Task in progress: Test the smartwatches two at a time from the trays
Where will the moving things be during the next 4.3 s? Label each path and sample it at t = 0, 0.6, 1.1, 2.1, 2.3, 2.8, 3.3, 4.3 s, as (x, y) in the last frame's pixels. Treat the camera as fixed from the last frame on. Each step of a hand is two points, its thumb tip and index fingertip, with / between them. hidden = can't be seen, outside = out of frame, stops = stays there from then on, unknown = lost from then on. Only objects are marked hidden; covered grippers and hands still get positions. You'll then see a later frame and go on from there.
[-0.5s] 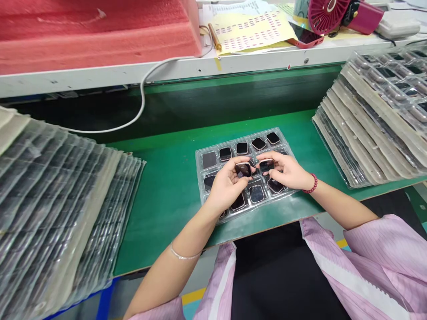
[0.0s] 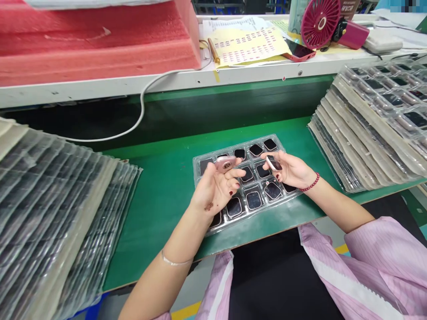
pink smartwatch body: (225, 163) (222, 162) (245, 172) (245, 176) (245, 176) (243, 178) (245, 177) outside
pink smartwatch body: (273, 164) (273, 152) (264, 168) stops
left hand: (219, 158)/(238, 161) (208, 156)/(236, 161) (252, 184)/(246, 163) (250, 182)/(249, 169) (251, 183)/(250, 169) (251, 181)/(249, 171) (250, 182)/(249, 168) unknown
right hand: (272, 155)/(261, 156) (277, 148)/(262, 158) (262, 182)/(256, 163) (264, 180)/(257, 170) (265, 180)/(257, 170) (264, 178)/(256, 171) (265, 180)/(256, 171) (266, 167)/(257, 160)

